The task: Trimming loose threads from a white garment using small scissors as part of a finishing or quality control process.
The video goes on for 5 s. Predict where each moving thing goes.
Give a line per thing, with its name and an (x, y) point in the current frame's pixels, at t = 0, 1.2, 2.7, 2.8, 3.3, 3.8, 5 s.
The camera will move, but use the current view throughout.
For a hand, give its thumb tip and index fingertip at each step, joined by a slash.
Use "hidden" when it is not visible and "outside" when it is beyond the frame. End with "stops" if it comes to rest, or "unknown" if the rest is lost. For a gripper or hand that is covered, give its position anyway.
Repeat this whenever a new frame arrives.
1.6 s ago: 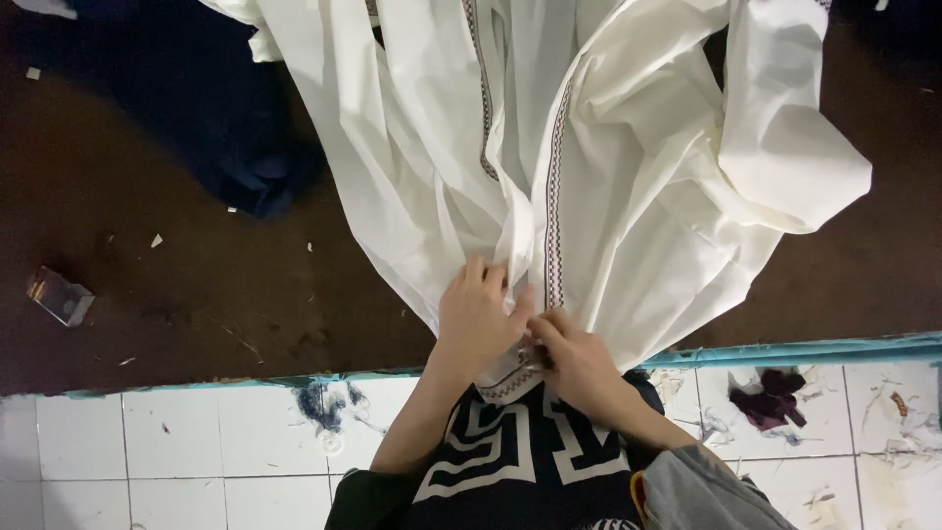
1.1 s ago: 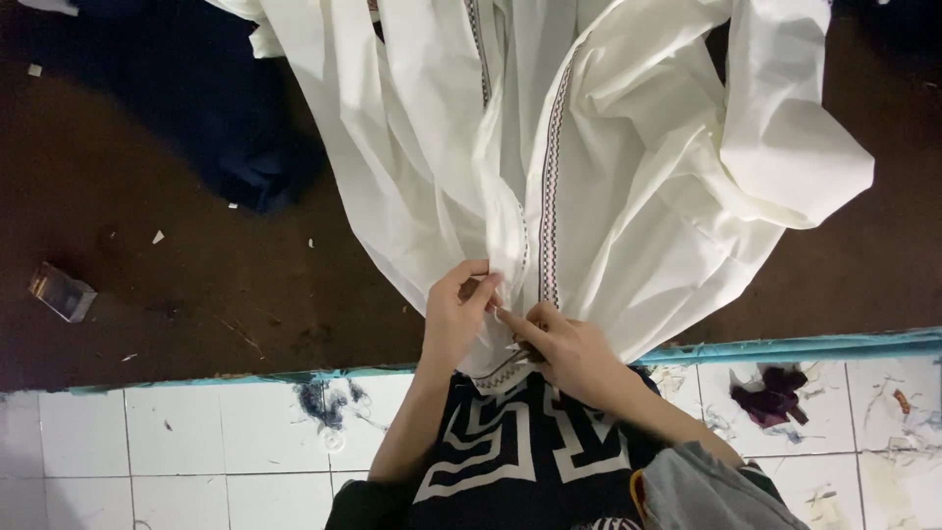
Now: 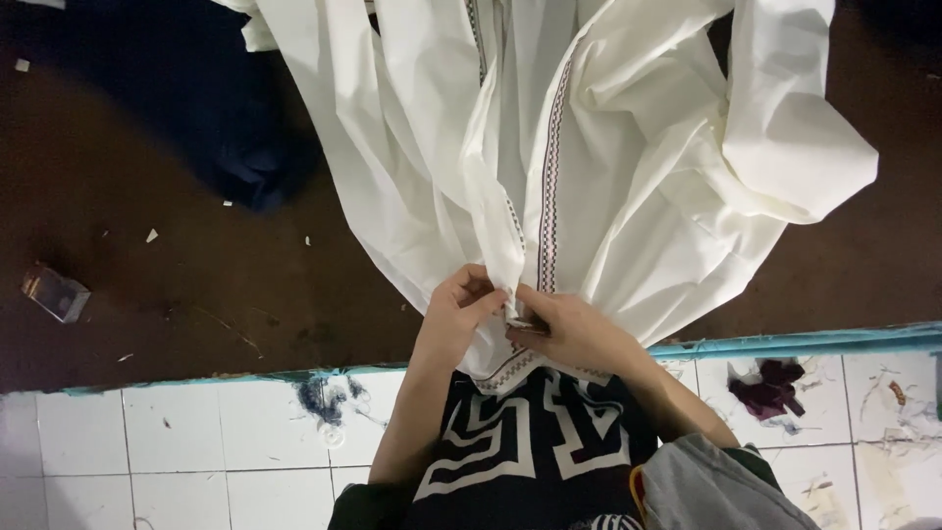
small thread scissors: (527, 324) (541, 250) (596, 275) (601, 266) (596, 270) (593, 270) (544, 341)
left hand: (508, 292)/(503, 283) (507, 288)/(502, 285) (560, 258)/(569, 253) (551, 257)/(567, 255) (560, 267)/(550, 253) (555, 264)/(547, 258) (488, 78)/(495, 85)
right hand: (512, 340)/(500, 293) (542, 256)/(541, 244) (564, 266)/(562, 259) (566, 263)/(562, 262) (551, 260)/(556, 266) (554, 264)/(561, 260) (544, 355)/(526, 313)

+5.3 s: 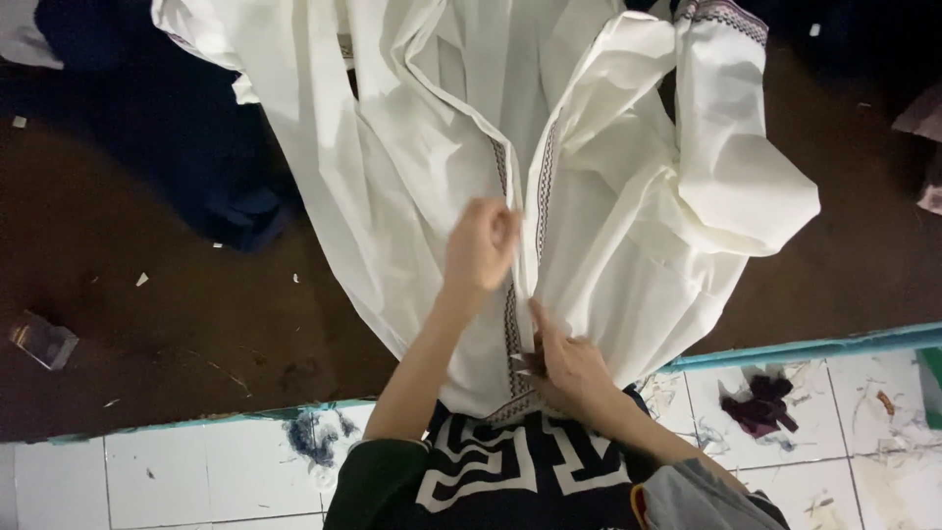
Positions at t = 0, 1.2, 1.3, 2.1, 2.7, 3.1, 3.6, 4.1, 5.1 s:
small thread scissors: (530, 362) (533, 241) (538, 234) (571, 239) (556, 245) (553, 251) (564, 247) (575, 276) (519, 347)
left hand: (516, 212)/(501, 215) (492, 232)/(491, 231) (489, 230)/(488, 231) (519, 244)/(515, 240) (529, 242)/(524, 241) (521, 235)/(532, 231) (543, 249)/(534, 231) (548, 284)/(538, 263) (540, 228)/(510, 207)
right hand: (532, 377)/(536, 299) (513, 243)/(520, 233) (514, 244)/(524, 237) (537, 247)/(541, 253) (541, 244)/(545, 241) (532, 251)/(541, 238) (550, 240)/(543, 239) (549, 274)/(544, 276) (514, 355)/(512, 327)

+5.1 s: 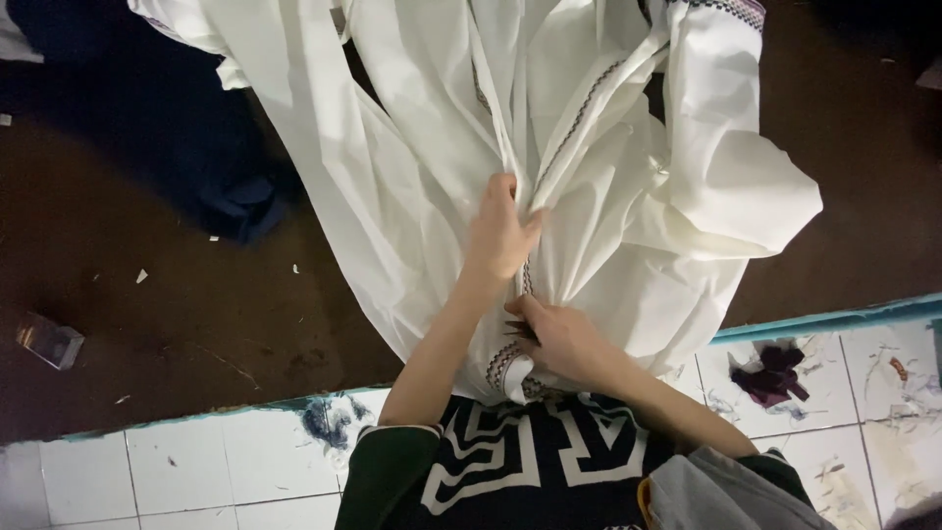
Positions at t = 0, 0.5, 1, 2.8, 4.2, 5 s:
white shirt with patterned trim: (523, 184) (517, 187) (507, 171) (522, 167) (526, 173) (527, 177)
small thread scissors: (525, 331) (613, 202) outside hidden (723, 135) (753, 143)
left hand: (544, 208)/(512, 188) (512, 196)/(508, 206) (516, 203)/(513, 207) (513, 200)/(511, 203) stops
right hand: (521, 339)/(518, 311) (583, 196)/(577, 180) (616, 17)/(656, 14) (892, 168)/(934, 157) (712, 132)/(732, 131) (734, 151)/(738, 137)

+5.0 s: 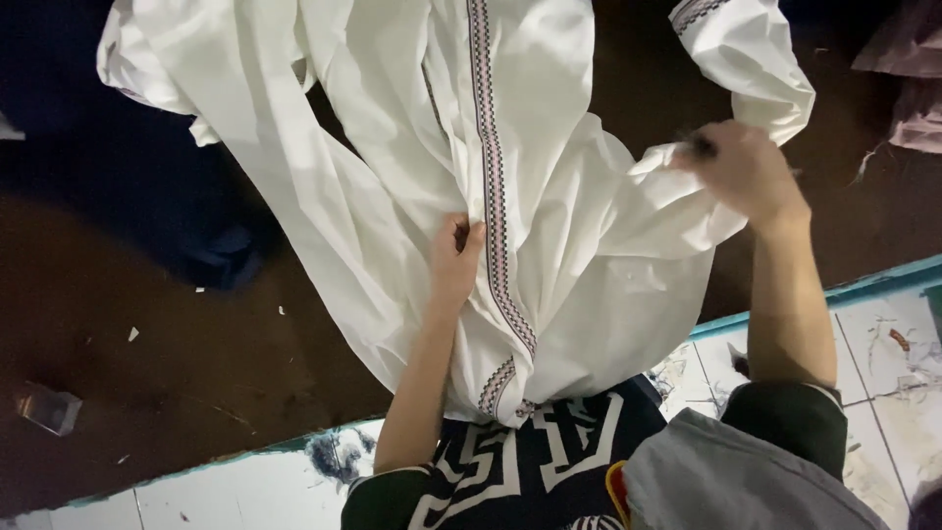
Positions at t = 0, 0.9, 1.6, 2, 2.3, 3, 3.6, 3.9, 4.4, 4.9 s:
small thread scissors: (699, 146) (757, 160) (509, 225) (520, 202) (513, 192) (496, 255) (491, 274) (509, 266) (548, 261) (551, 275)
left hand: (478, 226)/(476, 229) (475, 224)/(475, 229) (482, 212)/(487, 214) (486, 220)/(488, 215) (502, 219)/(495, 220) (431, 210)/(436, 210) (467, 270)/(458, 270) (470, 275)/(463, 271) (510, 264)/(503, 265) (508, 267)/(507, 269)
right hand: (682, 155)/(686, 142) (741, 164)/(736, 159) (496, 238)/(499, 223) (497, 207)/(505, 197) (493, 201)/(502, 195) (485, 266)/(498, 255) (499, 290)/(504, 271) (493, 281)/(499, 277) (520, 265)/(528, 266) (528, 273)/(529, 269)

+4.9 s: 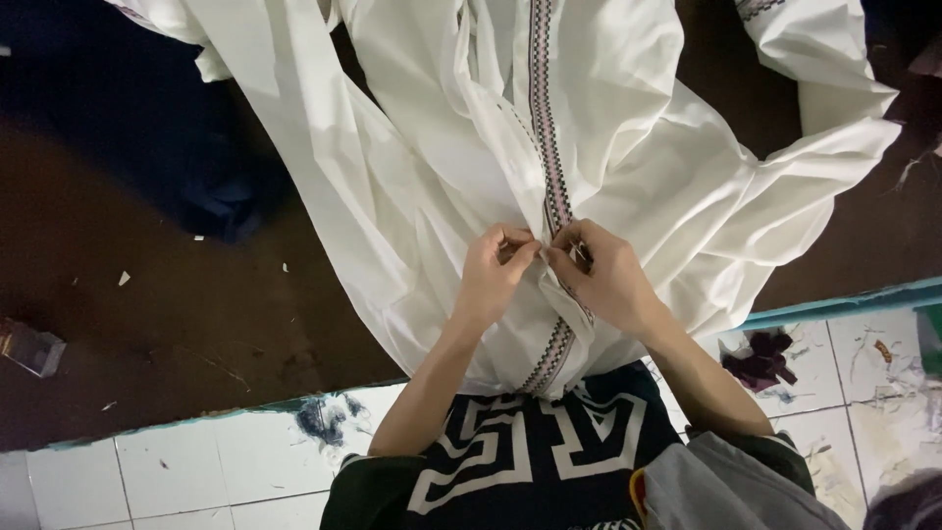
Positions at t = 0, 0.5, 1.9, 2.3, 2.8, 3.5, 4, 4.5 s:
small thread scissors: (580, 255) (567, 259) (554, 281) (551, 287) (524, 215) (597, 161) (583, 226) (577, 234)
left hand: (536, 243)/(534, 244) (539, 248)/(536, 252) (514, 222)/(507, 219) (502, 209)/(492, 213) (480, 216)/(473, 214) (506, 206)/(497, 206) (544, 213)/(537, 214) (545, 218)/(542, 216)
right hand: (556, 251)/(556, 247) (548, 253)/(548, 243) (530, 281)/(536, 270) (539, 290)/(540, 273) (537, 225)/(541, 219) (556, 180)/(568, 176) (561, 217)/(571, 215) (561, 221)/(560, 212)

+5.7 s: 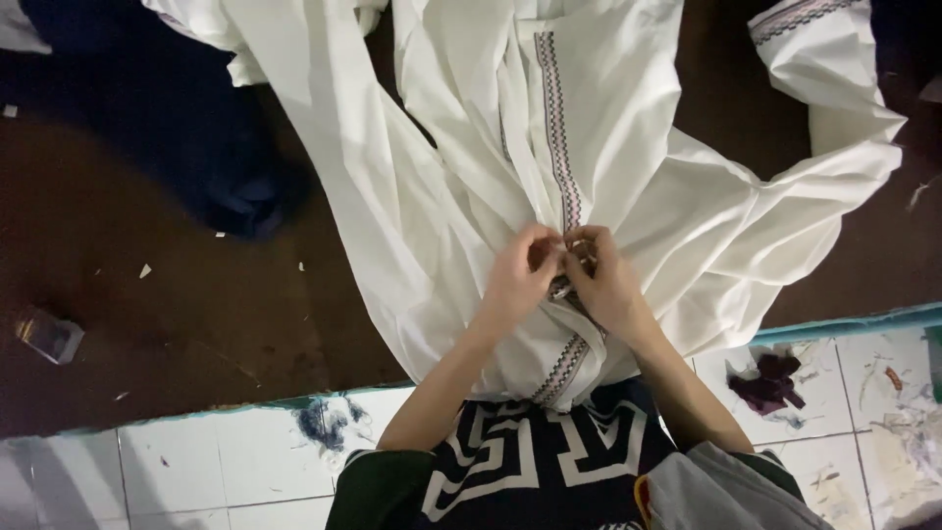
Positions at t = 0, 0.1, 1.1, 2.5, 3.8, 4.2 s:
small thread scissors: (586, 258) (570, 277) (536, 215) (595, 244) (613, 244) (605, 248)
left hand: (558, 249)/(557, 238) (541, 219)/(530, 206) (490, 208)/(492, 211) (524, 219)/(523, 217) (567, 236)/(566, 232) (563, 238)/(562, 232)
right hand: (565, 261)/(571, 242) (550, 273)/(556, 255) (553, 230)/(558, 218) (558, 227)/(575, 225) (586, 230)/(593, 230) (579, 226)/(576, 223)

